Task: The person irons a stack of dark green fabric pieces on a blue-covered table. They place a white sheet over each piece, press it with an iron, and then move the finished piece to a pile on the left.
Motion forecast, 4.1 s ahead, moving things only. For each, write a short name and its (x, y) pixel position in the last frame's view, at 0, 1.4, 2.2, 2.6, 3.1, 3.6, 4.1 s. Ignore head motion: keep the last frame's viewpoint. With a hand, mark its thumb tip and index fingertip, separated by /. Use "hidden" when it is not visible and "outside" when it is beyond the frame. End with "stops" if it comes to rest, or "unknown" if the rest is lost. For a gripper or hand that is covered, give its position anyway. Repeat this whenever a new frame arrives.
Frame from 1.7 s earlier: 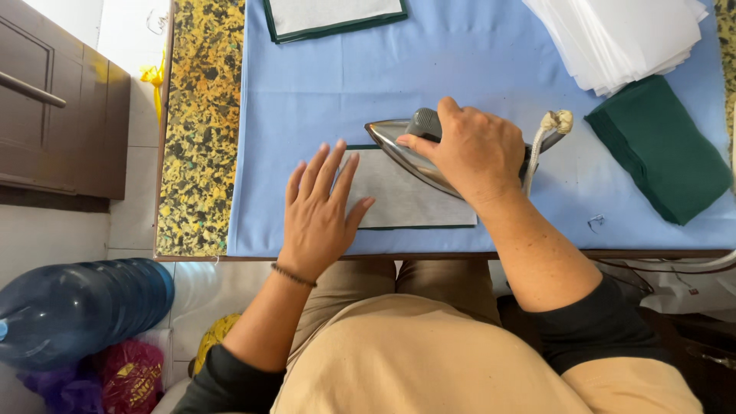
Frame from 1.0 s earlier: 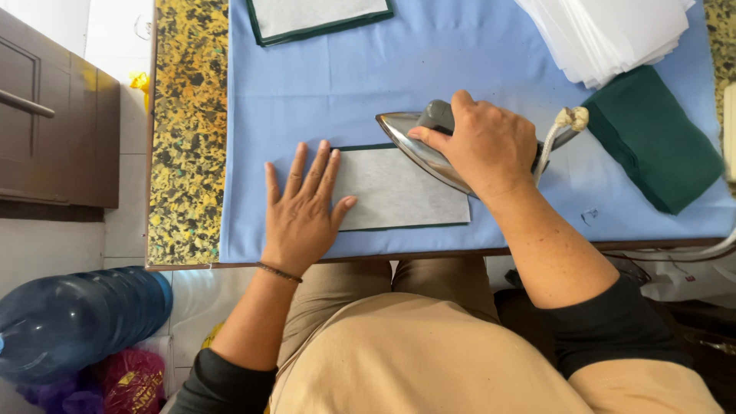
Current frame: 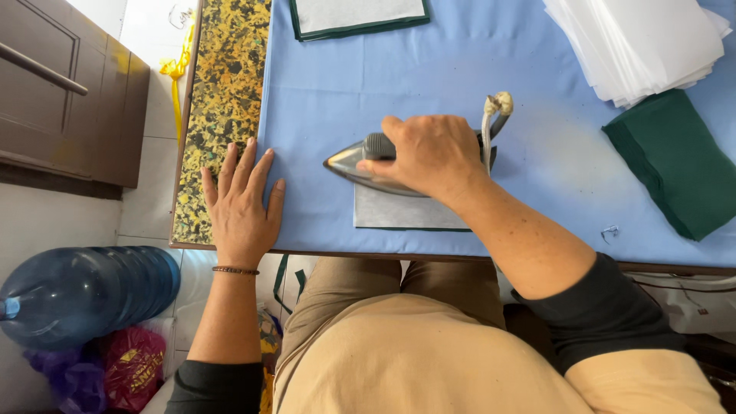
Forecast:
gray electric iron: (414, 164) (446, 206) (426, 201) (396, 177) (438, 163) (447, 155) (396, 177)
right hand: (362, 169)/(404, 151) (402, 228)/(445, 208) (378, 219)/(416, 198) (345, 176)/(388, 161) (391, 151)/(436, 143) (401, 155)/(448, 139) (342, 182)/(380, 166)

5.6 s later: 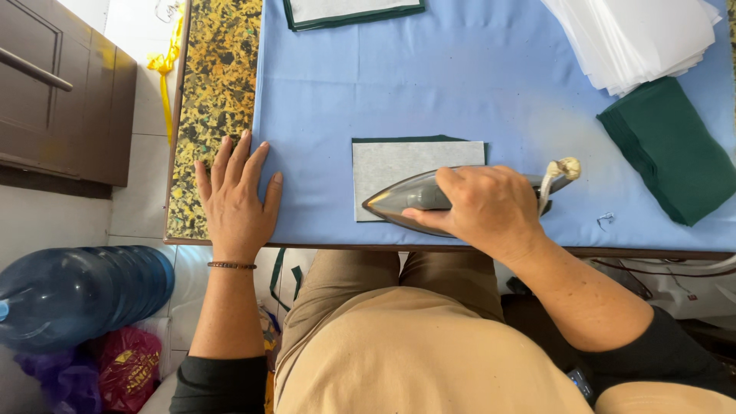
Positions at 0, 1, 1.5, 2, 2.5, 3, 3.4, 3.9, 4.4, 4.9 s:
gray electric iron: (454, 204) (449, 162) (406, 188) (402, 193) (370, 198) (352, 161) (372, 132) (467, 105) (475, 92) (475, 92)
dark green fabric piece: (668, 148) (668, 148) (668, 148) (668, 148) (668, 148) (668, 148) (668, 148) (668, 148) (668, 148) (689, 147)
left hand: (277, 172)/(266, 147) (360, 216)/(363, 198) (324, 241)/(288, 227) (326, 249)/(293, 224) (326, 255)/(289, 233) (333, 253)/(320, 216) (360, 243)/(360, 216) (365, 239)/(365, 213) (502, 210)/(510, 209) (610, 145)/(624, 137)
right hand: (411, 216)/(454, 202) (405, 158)/(455, 145) (355, 204)/(398, 184) (355, 211)/(395, 190) (318, 215)/(359, 194) (301, 171)/(335, 142) (320, 134)/(359, 108) (415, 97)/(472, 70) (633, 143)/(658, 134) (688, 184)/(687, 178)

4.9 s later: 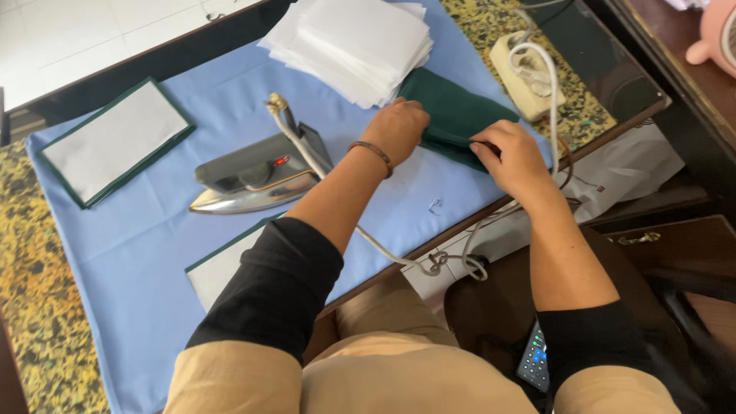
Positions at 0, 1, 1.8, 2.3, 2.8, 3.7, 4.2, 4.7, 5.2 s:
dark green fabric piece: (458, 115) (456, 117) (378, 234) (182, 218) (246, 263) (253, 274) stops
white interfacing sheet: (362, 38) (362, 38) (362, 38) (362, 38) (362, 38) (362, 38) (362, 38) (352, 27) (346, 29)
left hand: (412, 139)/(416, 129) (412, 119)/(418, 114) (291, 236)/(296, 211) (116, 264)/(108, 255) (210, 326)/(209, 321) (204, 329)/(196, 317) (201, 331)/(196, 320) (204, 321)/(201, 308) (206, 318)/(204, 307)
right hand: (473, 144)/(470, 139) (483, 133)/(484, 130) (446, 195)/(437, 177) (263, 195)/(249, 198) (316, 254)/(316, 256) (250, 210)/(257, 208) (370, 56)/(377, 29) (370, 68)/(368, 52) (379, 62)/(381, 65)

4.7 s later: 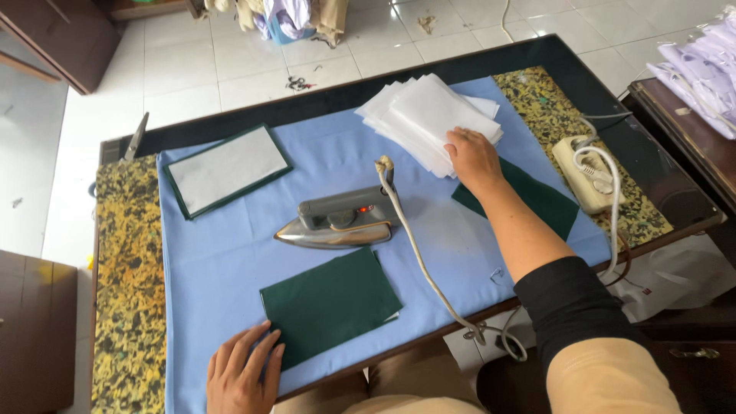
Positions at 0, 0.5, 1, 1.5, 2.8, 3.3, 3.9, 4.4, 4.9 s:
white interfacing sheet: (443, 113) (439, 114) (466, 97) (318, 281) (322, 308) stops
left hand: (279, 345)/(278, 332) (278, 343)/(277, 332) (278, 341)/(278, 331) (276, 347)/(276, 334) (277, 338)/(266, 349) (276, 339)/(267, 351) (277, 340)/(267, 351) (276, 341)/(272, 327) (273, 340)/(269, 323)
right hand: (449, 146)/(449, 133) (459, 142)/(461, 145) (490, 123)/(491, 113) (355, 309)/(345, 308) (367, 326)/(352, 326) (368, 328)/(354, 328) (387, 306)/(375, 313) (366, 269)/(352, 271) (292, 206)/(326, 195)

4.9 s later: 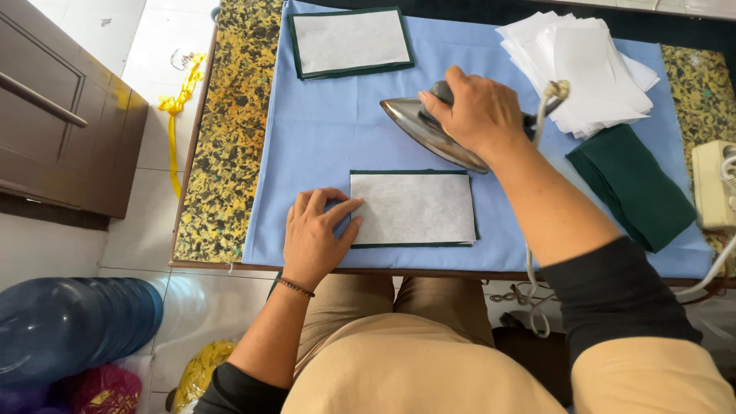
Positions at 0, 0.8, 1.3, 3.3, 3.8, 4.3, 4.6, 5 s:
gray electric iron: (457, 129) (438, 191) (436, 187) (435, 192) (432, 188) (432, 192) (402, 194) (401, 220)
right hand: (423, 95)/(459, 98) (393, 183)/(424, 171) (391, 180)/(425, 171) (405, 193)/(425, 173) (403, 189)/(428, 173) (390, 186)/(428, 170) (358, 195)/(391, 180) (360, 236)/(386, 217)

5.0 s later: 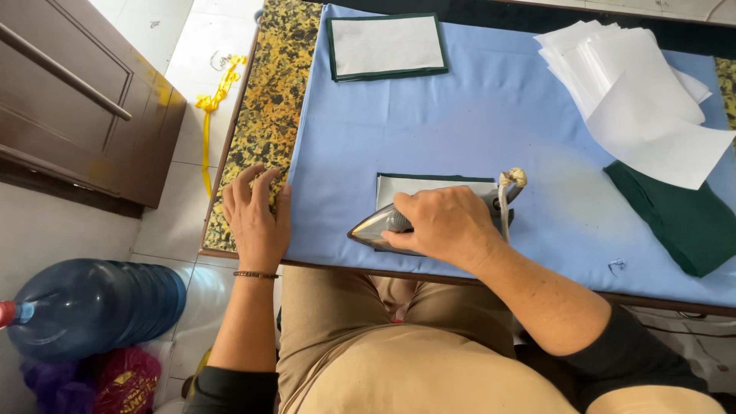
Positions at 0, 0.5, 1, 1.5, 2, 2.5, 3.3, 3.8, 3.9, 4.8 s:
gray electric iron: (430, 223) (431, 228) (487, 226) (434, 204) (430, 185) (491, 193) (426, 221) (424, 219) (421, 219) (417, 185)
left hand: (285, 186)/(275, 174) (320, 194)/(324, 176) (375, 207)/(380, 192) (334, 193)/(333, 165) (366, 224)/(376, 220) (366, 221)/(376, 220) (295, 192)/(273, 165) (291, 191)/(267, 164) (291, 190)/(268, 163) (325, 201)/(327, 188)
right hand: (388, 236)/(415, 218) (396, 255)/(416, 231) (448, 247)/(477, 227) (391, 206)/(421, 187) (388, 180)/(421, 169) (451, 181)/(492, 174) (385, 238)/(414, 220) (383, 238)/(410, 221) (382, 239)/(408, 222) (372, 187)/(404, 169)

